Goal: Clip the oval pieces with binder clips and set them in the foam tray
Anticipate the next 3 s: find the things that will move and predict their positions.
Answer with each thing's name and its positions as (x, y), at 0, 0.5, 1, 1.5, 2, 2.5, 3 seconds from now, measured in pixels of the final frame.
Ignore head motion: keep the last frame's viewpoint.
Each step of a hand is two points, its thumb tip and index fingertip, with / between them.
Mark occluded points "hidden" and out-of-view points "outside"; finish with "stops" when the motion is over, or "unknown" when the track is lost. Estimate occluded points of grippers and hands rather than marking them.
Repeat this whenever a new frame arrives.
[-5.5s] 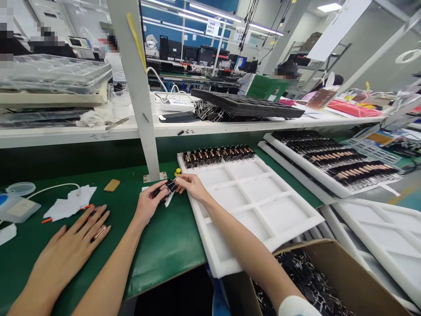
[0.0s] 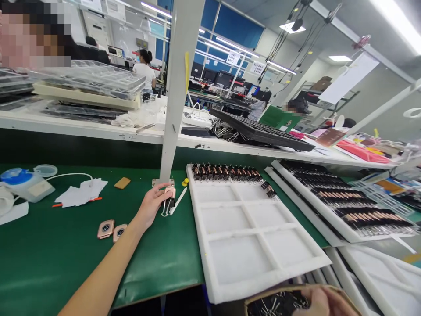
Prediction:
rose-gold oval piece: (170, 192) (175, 196) (177, 197) (173, 197) (177, 202) (175, 206) (207, 201)
black binder clip: (168, 204) (170, 207) (170, 205) (165, 201) (166, 201) (166, 204) (201, 201)
black binder clip: hidden hidden hidden (192, 193) (188, 203) (184, 206) (212, 203)
left hand: (173, 191)/(171, 184) (178, 195)/(177, 190) (180, 197)/(180, 194) (177, 195)/(175, 189) (180, 201)/(180, 194) (180, 207)/(182, 199) (174, 192)/(175, 182)

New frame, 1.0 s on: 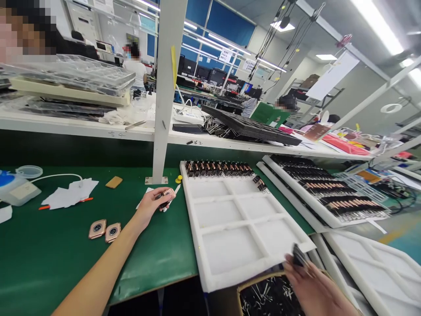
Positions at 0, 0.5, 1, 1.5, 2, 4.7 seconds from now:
rose-gold oval piece: (169, 194) (166, 194) (168, 198) (167, 202) (195, 196) (257, 183)
black binder clip: (162, 202) (157, 197) (157, 197) (158, 201) (188, 195) (254, 180)
black binder clip: hidden (183, 188) (179, 199) (176, 202) (201, 198) (259, 188)
left hand: (173, 194)/(173, 191) (170, 192)/(168, 187) (172, 198)/(173, 191) (173, 204)/(175, 196) (167, 189)/(168, 180) (125, 244)/(113, 245)

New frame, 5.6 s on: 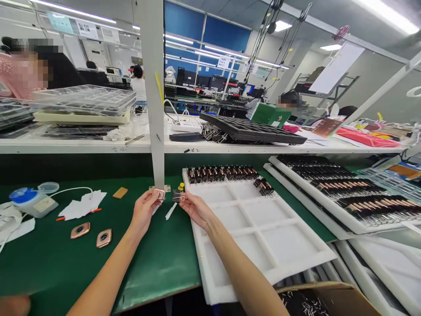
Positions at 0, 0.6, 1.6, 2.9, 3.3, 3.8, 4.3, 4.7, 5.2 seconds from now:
rose-gold oval piece: (159, 194) (162, 198) (160, 199) hidden (165, 203) (164, 205) (166, 205) (172, 213) (170, 207)
black binder clip: (176, 197) (169, 200) (167, 204) hidden (159, 214) (159, 216) (160, 217) (164, 224) (163, 217)
black binder clip: hidden hidden hidden hidden hidden hidden (321, 296) (183, 203) (175, 201)
right hand: (186, 191)/(181, 194) (168, 205)/(171, 204) (173, 204)/(170, 203) outside/(284, 307) outside (280, 311)/(278, 312) (341, 295)/(335, 297) (189, 194)/(191, 199) (178, 202)/(179, 207)

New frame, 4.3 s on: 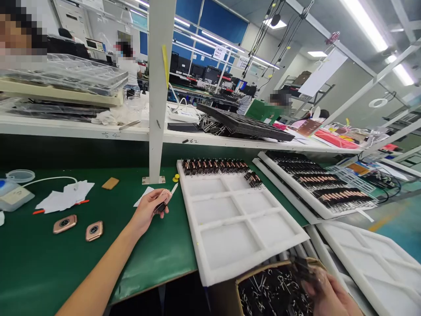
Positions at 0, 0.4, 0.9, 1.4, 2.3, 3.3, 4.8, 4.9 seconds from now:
rose-gold oval piece: (165, 196) (170, 203) (167, 198) (161, 196) (166, 206) (249, 176) (248, 180) (248, 180)
rose-gold oval piece: (94, 231) (94, 231) (94, 231) (94, 231) (94, 231) (94, 231) (116, 212) (135, 199)
black binder clip: (159, 208) (162, 214) (160, 208) (151, 199) (155, 204) (246, 172) (246, 176) (246, 176)
black binder clip: (304, 270) (182, 193) (172, 192) (176, 199) (174, 207) (251, 179) (251, 184) (251, 184)
left hand: (168, 193)/(170, 194) (175, 202)/(175, 202) (173, 196)/(172, 194) (165, 197)/(165, 189) (172, 205)/(171, 195) (164, 188)/(160, 182) (123, 211)/(114, 203) (142, 200)/(135, 191)
right hand: (316, 269)/(310, 270) (189, 185)/(189, 189) (177, 193)/(176, 198) (186, 196)/(183, 204) (173, 205)/(171, 201) (250, 180)/(249, 177) unknown

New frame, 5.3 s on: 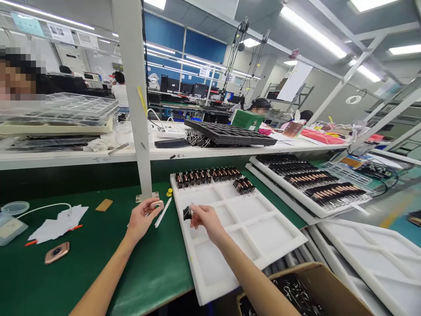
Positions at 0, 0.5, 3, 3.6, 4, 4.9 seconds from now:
rose-gold oval piece: (157, 205) (156, 203) (150, 207) (149, 207) (156, 211) (164, 215)
black binder clip: (187, 213) (172, 198) (151, 219) (150, 219) (153, 220) (155, 220)
left hand: (163, 206)/(160, 199) (160, 204)/(157, 198) (155, 204)/(156, 200) (155, 204)/(155, 200) (163, 211)/(164, 210) (169, 215)/(171, 213)
right hand: (192, 206)/(195, 218) (174, 198)/(178, 199) unknown

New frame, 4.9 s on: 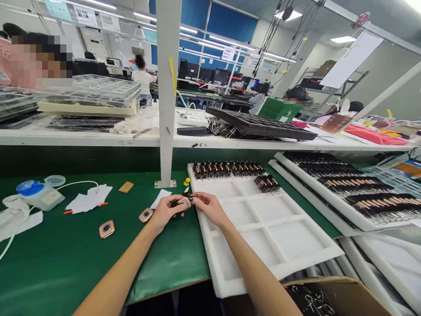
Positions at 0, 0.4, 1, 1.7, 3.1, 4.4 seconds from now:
rose-gold oval piece: (184, 203) (186, 204) (182, 202) (183, 202) (183, 203) (266, 180)
black binder clip: (175, 206) (175, 205) (172, 201) (173, 202) (174, 204) (261, 177)
black binder clip: (188, 197) (191, 200) (191, 199) (191, 201) (190, 203) (270, 184)
left hand: (190, 204)/(190, 202) (192, 206)/(191, 202) (186, 202)/(186, 195) (187, 204)/(188, 197) (187, 203)/(190, 197) (186, 195)/(181, 184)
right hand: (193, 198)/(190, 197) (193, 200)/(193, 203) (200, 196)/(197, 203) (199, 198)/(197, 205) (198, 199)/(196, 206) (263, 186)/(267, 186)

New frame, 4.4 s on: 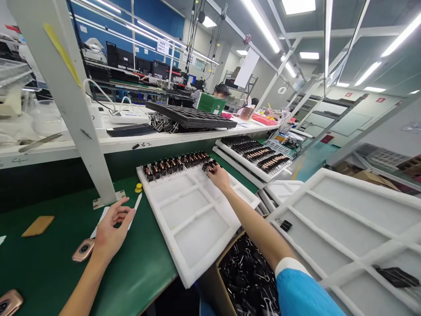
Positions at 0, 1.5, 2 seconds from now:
rose-gold oval piece: (210, 168) (201, 175) (201, 175)
rose-gold oval piece: (84, 250) (86, 245) (127, 218)
black binder clip: (206, 166) (199, 171) (199, 171)
black binder clip: (213, 170) (204, 178) (204, 178)
left hand: (135, 208)/(129, 197) (97, 240)/(98, 237) (139, 216)/(136, 208)

